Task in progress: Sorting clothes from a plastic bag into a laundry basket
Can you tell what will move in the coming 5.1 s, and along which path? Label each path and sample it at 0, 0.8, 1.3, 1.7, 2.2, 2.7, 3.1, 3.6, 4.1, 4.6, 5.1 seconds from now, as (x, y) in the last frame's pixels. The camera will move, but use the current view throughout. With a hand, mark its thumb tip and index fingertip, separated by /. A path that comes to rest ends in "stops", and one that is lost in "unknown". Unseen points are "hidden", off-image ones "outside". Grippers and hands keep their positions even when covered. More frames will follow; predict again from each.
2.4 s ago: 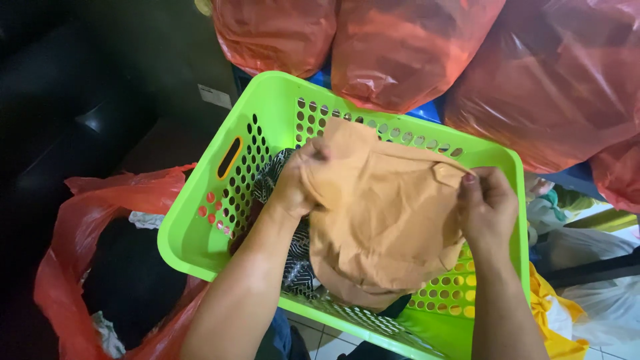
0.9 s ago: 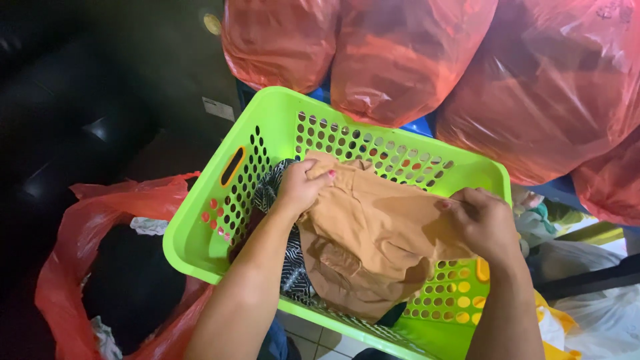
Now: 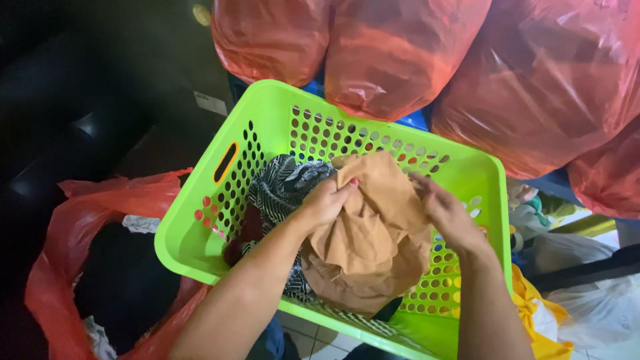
tan shirt: (368, 230) (363, 236) (360, 239) (361, 238) (364, 234) (377, 241) (401, 237) (387, 245) (390, 239) (390, 233) (375, 247)
left hand: (357, 185)/(357, 188) (328, 189)/(345, 175) (329, 183)/(343, 173) (340, 211)/(344, 173) (327, 166)/(310, 138) (376, 200)/(379, 173) (360, 212)/(355, 208) (362, 202)/(361, 204) (368, 212)/(370, 171) (347, 178)/(348, 166) (376, 215)/(373, 176)
right hand: (424, 190)/(410, 179) (381, 241)/(387, 213) (375, 255)/(377, 193) (369, 247)/(350, 197) (418, 243)/(413, 222) (390, 208)/(380, 184) (446, 178)/(439, 183) (410, 193)/(430, 161) (411, 210)/(411, 182) (424, 199)/(422, 171) (393, 218)/(382, 194)

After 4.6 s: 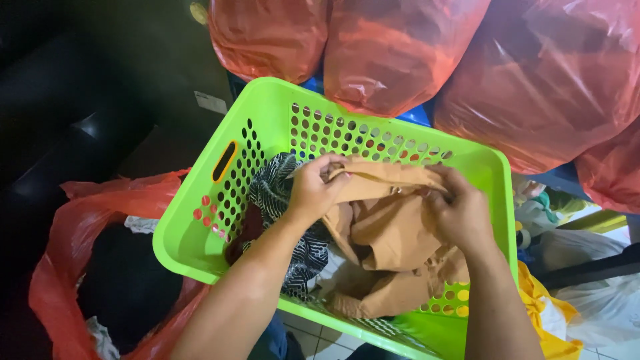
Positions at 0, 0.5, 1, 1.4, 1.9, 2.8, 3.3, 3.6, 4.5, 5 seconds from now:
tan shirt: (392, 232) (377, 247) (386, 220) (380, 211) (364, 216) (377, 249) (377, 248) (376, 251) (384, 253) (381, 254)
left hand: (347, 176)/(349, 164) (377, 213)/(374, 174) (331, 172)/(339, 154) (314, 160)/(319, 139) (322, 161)/(331, 159) (332, 161)/(335, 168) (332, 159)/(338, 166) (352, 172)/(356, 171) (358, 198)/(368, 188) (358, 209)/(377, 182)
right hand: (426, 197)/(424, 168) (395, 216)/(383, 191) (425, 192)/(438, 171) (448, 207)/(455, 188) (415, 195)/(430, 181) (409, 215)/(402, 202) (422, 192)/(422, 194) (398, 194)/(405, 175) (438, 189)/(432, 187) (416, 205)/(409, 185)

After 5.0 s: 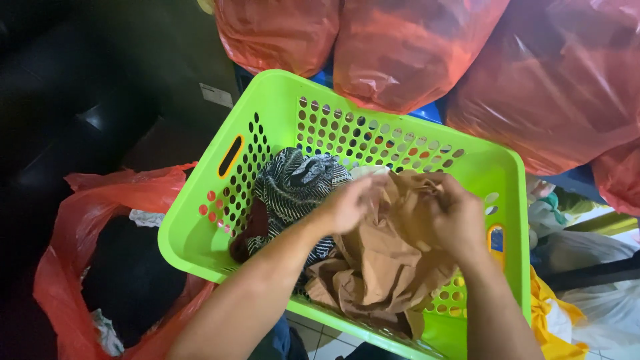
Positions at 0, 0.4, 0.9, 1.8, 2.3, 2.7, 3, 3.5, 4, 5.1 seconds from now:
tan shirt: (388, 250) (382, 246) (387, 249) (381, 243) (399, 243) (396, 235) (374, 229) (379, 232) stops
left hand: (366, 204)/(386, 178) (361, 193)/(370, 188) (360, 209)/(365, 204) (357, 210)/(359, 193) (340, 193)/(344, 178) (339, 171)/(347, 169) (321, 158)/(326, 147) (317, 156)/(321, 142) (324, 155)/(327, 139) (342, 175)/(354, 170)
right hand: (425, 202)/(419, 182) (425, 201)/(429, 187) (379, 234)/(382, 185) (421, 204)/(415, 176) (453, 182)/(454, 182) (455, 184)/(456, 177) (372, 225)/(379, 204) (438, 207)/(430, 199) (419, 201)/(417, 170) (426, 229)/(445, 174)

